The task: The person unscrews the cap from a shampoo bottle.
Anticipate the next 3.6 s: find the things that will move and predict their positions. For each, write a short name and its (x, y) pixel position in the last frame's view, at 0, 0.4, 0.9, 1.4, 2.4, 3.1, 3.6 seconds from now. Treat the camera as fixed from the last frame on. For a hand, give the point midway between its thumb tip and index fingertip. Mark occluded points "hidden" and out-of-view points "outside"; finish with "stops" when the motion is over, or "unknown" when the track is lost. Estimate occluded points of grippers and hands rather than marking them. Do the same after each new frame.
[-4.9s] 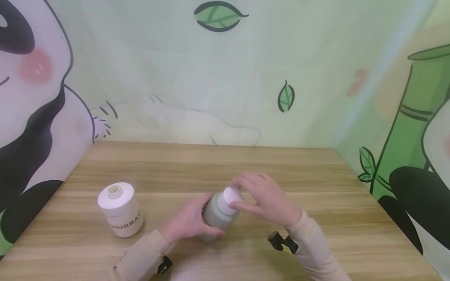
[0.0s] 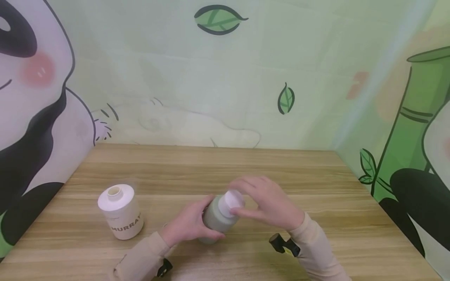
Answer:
right hand: (226, 196) (227, 196) (225, 196) (226, 197) (226, 196) (227, 201) (224, 205)

